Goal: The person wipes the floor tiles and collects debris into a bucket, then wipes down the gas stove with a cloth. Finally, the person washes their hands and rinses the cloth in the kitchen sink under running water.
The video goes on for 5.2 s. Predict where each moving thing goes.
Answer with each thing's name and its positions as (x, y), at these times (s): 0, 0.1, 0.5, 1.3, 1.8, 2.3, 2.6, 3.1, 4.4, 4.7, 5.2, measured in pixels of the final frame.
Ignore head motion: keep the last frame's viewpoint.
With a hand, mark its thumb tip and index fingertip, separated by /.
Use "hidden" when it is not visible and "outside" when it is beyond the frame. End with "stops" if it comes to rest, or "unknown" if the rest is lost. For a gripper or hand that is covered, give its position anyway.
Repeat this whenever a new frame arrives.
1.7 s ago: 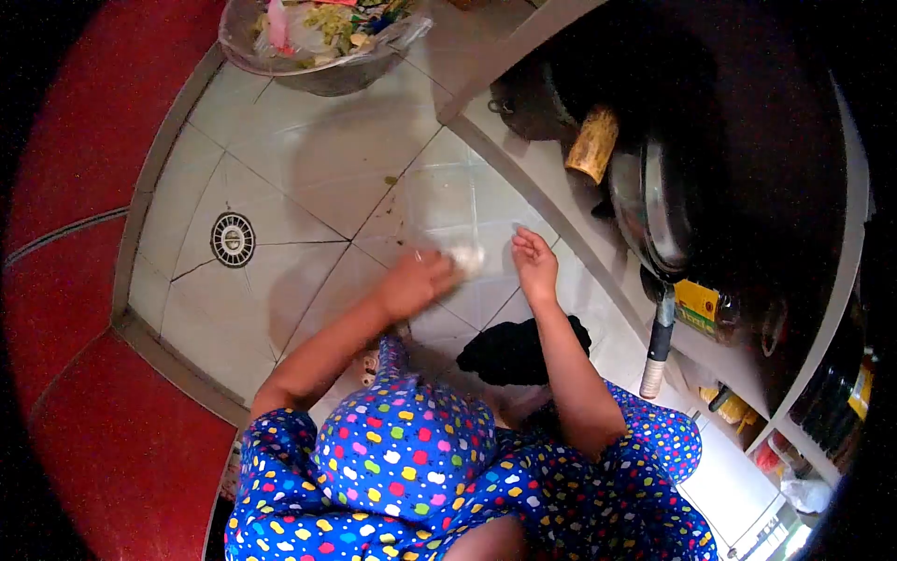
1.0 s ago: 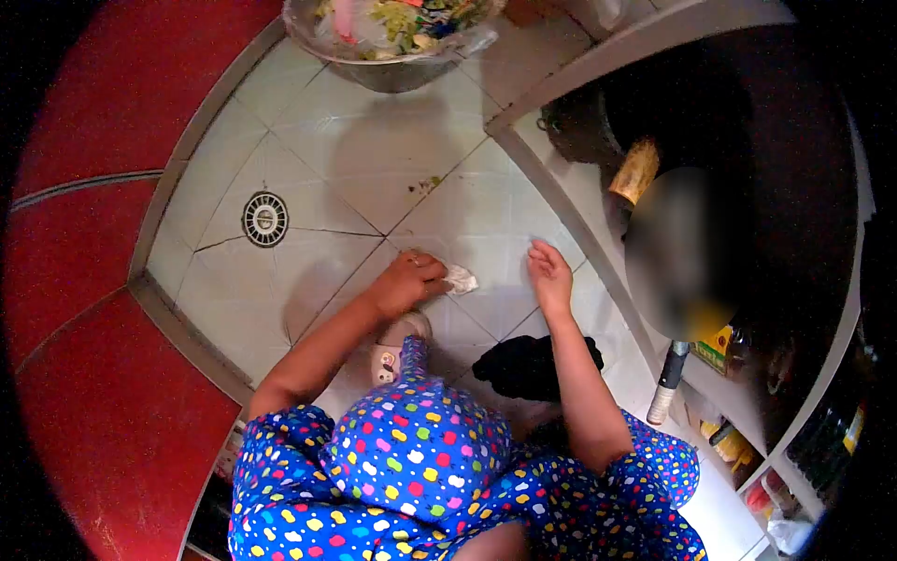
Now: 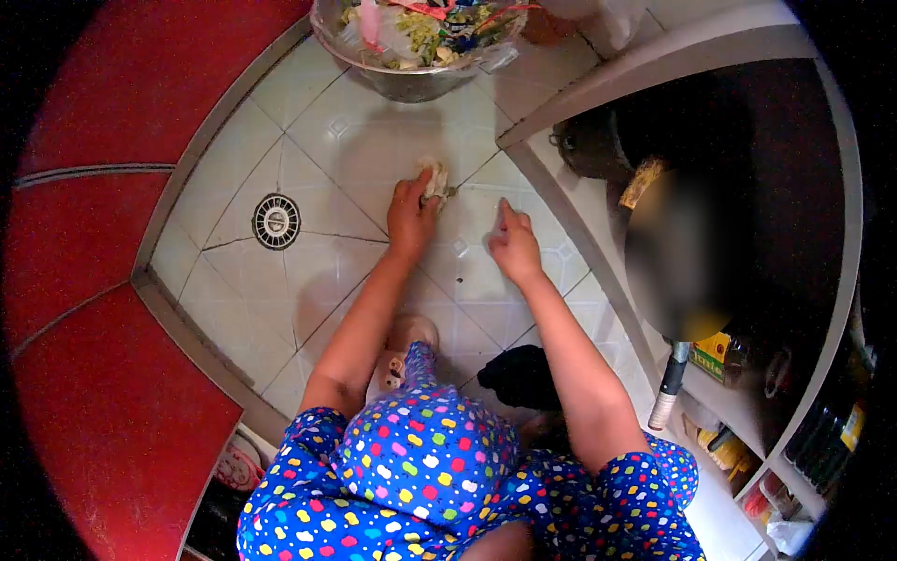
crumpled white tissue: (435, 178) (437, 176) (467, 185) outside (423, 92) (451, 211) (461, 237) (419, 20) (425, 201) (414, 199) (395, 196)
left hand: (432, 202)/(426, 170) (436, 201)/(430, 166) (456, 214)/(472, 182) (405, 26)/outside (391, 130)/(416, 84) (445, 227)/(447, 208) (457, 244)/(460, 233) (398, 43)/(427, 18) (415, 203)/(426, 191) (417, 16)/outside (401, 219)/(394, 198)
right hand: (495, 238)/(507, 200) (491, 234)/(497, 194) (483, 232)/(473, 206) (530, 284)/(531, 258) (531, 284)/(532, 259) (515, 278)/(514, 252) (508, 280)/(509, 254) (523, 290)/(524, 267) (534, 276)/(536, 251) (525, 279)/(527, 256) (511, 279)/(506, 253)

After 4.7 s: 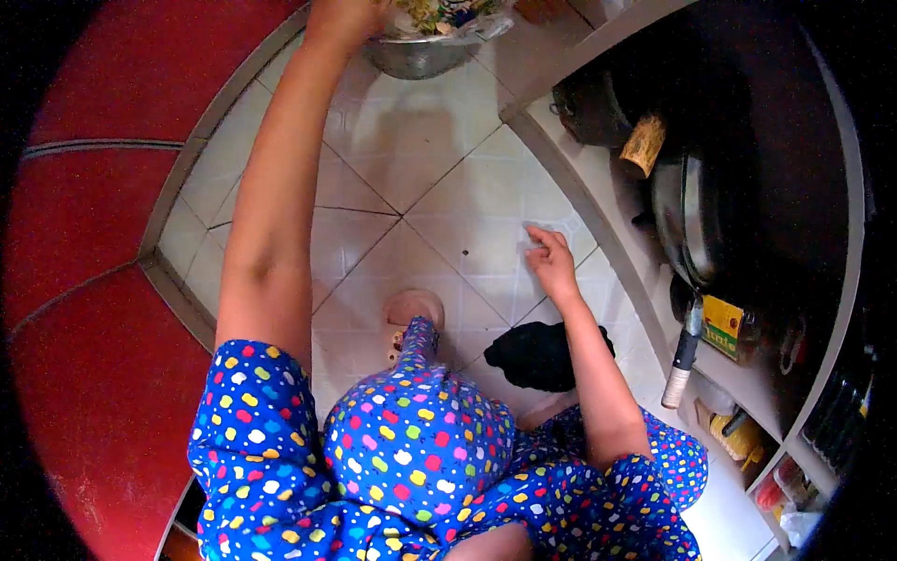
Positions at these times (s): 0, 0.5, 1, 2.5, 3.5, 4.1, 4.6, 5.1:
crumpled white tissue: (408, 171) (388, 169) (253, 286) (149, 220) (168, 161) (249, 65) (305, 9) (234, 81)
left hand: outside (395, 192)/(387, 171) (261, 296)/(259, 286) (183, 194)/(154, 213) (171, 129)/(162, 133) (276, 47)/(245, 51) (330, 8)/(303, 4) (259, 96)/(241, 90)
right hand: (529, 252)/(530, 227) (514, 252)/(508, 225) (491, 230)/(484, 203) (402, 188)/(383, 158) (434, 197)/(409, 165) (429, 195)/(413, 163) stops

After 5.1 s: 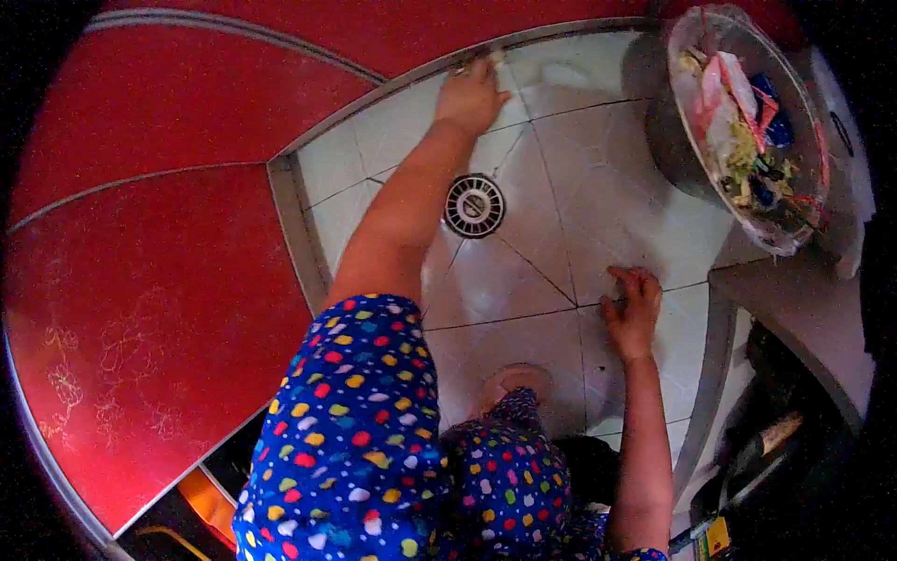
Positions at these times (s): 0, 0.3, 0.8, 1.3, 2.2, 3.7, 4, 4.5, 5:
crumpled white tissue: (488, 62) (321, 134) (285, 158) (291, 159) (309, 146) (331, 297) (345, 341) (327, 255) (278, 166)
left hand: (509, 96)/(490, 75) (349, 150)/(340, 136) (282, 158)/(290, 150) (302, 145)/(290, 143) (333, 146)/(317, 134) (357, 323)/(344, 310) (368, 363)/(359, 348) (346, 267)/(343, 260) (304, 172)/(295, 156)
right hand: (610, 304)/(616, 272) (611, 304)/(616, 269) (614, 303)/(615, 268) (614, 305)/(617, 269) (618, 305)/(619, 270) (550, 314)/(541, 281) (577, 343)/(577, 311) (586, 341)/(587, 311) (583, 333)/(587, 305)

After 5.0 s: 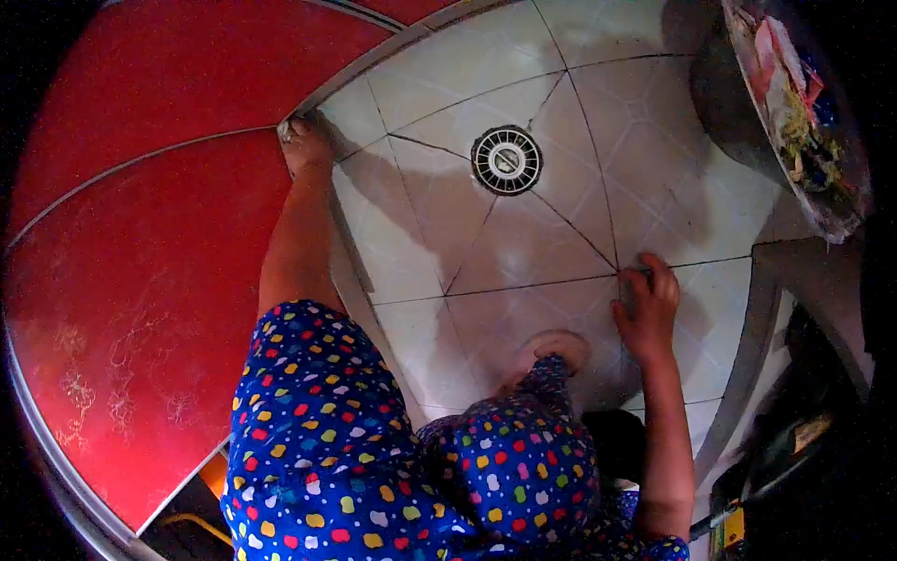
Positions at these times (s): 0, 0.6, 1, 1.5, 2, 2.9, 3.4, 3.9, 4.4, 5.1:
crumpled white tissue: (287, 130) (308, 123) (357, 99) (307, 123) (388, 112) (420, 99) (348, 135) (377, 119) (440, 137) (341, 215)
left hand: (316, 134)/(304, 119) (334, 125)/(320, 118) (396, 107)/(370, 93) (336, 107)/(316, 111) (427, 107)/(400, 90) (418, 120)/(422, 95) (343, 138)/(333, 127) (379, 135)/(370, 114) (457, 165)/(437, 132) (377, 223)/(337, 215)
right hand: (623, 304)/(629, 273) (623, 298)/(628, 270) (625, 291)/(627, 266) (629, 289)/(629, 270) (631, 293)/(630, 274) (630, 294)/(630, 273) (633, 299)/(631, 277) (631, 294)/(631, 275) (633, 295)/(631, 275) (627, 323)/(625, 298)

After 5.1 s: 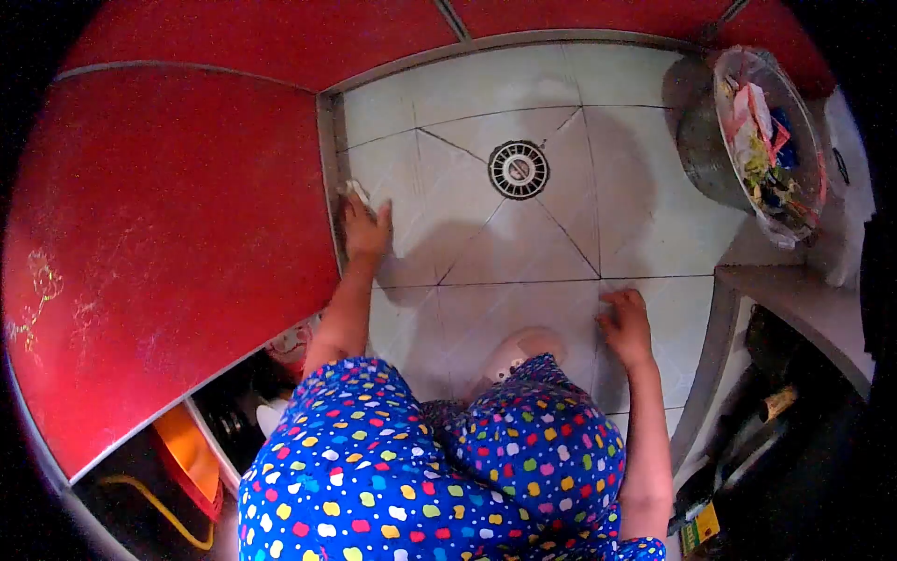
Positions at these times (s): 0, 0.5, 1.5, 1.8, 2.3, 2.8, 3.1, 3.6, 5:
crumpled white tissue: (355, 192) (396, 357) (503, 195) (497, 189) (571, 233) (556, 193) (578, 204) (594, 161) (635, 109)
left hand: (388, 205)/(349, 192) (432, 378)/(396, 352) (532, 240)/(501, 193) (530, 229)/(496, 188) (583, 281)/(579, 229) (572, 244)/(558, 193) (580, 248)/(584, 201) (608, 220)/(600, 167) (649, 162)/(637, 104)
right hand: (606, 321)/(606, 298) (597, 366)/(596, 346) (603, 370)/(604, 352) (601, 345)/(603, 329) (651, 313)/(656, 299) (614, 275)/(618, 266) (660, 269)/(662, 267) (801, 219)/(806, 215) (814, 180)/(815, 162)

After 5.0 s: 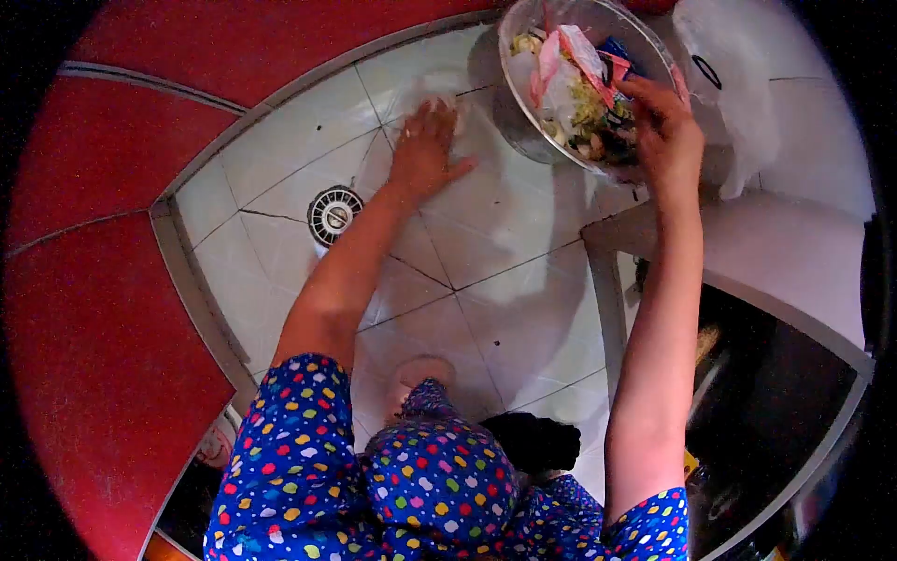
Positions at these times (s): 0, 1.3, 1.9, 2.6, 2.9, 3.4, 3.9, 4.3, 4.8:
crumpled white tissue: (444, 109) (564, 290) (574, 301) (544, 349) (554, 368) (609, 462) (602, 443) (603, 415) (599, 435)
left hand: (469, 154)/(446, 105) (549, 342)/(569, 289) (548, 346)/(578, 304) (545, 350)/(553, 345) (543, 368)/(557, 365) (521, 359)/(536, 348) (524, 345)/(535, 338) (521, 360)/(543, 349) (492, 351)/(529, 317)
right hand: (635, 100)/(631, 81) (503, 393)/(499, 383) (503, 448)/(505, 423) (568, 379)/(553, 368) (562, 375)/(546, 368) (604, 458)/(596, 462) (602, 436)/(595, 444) (607, 417)/(598, 419) (601, 432)/(596, 426)

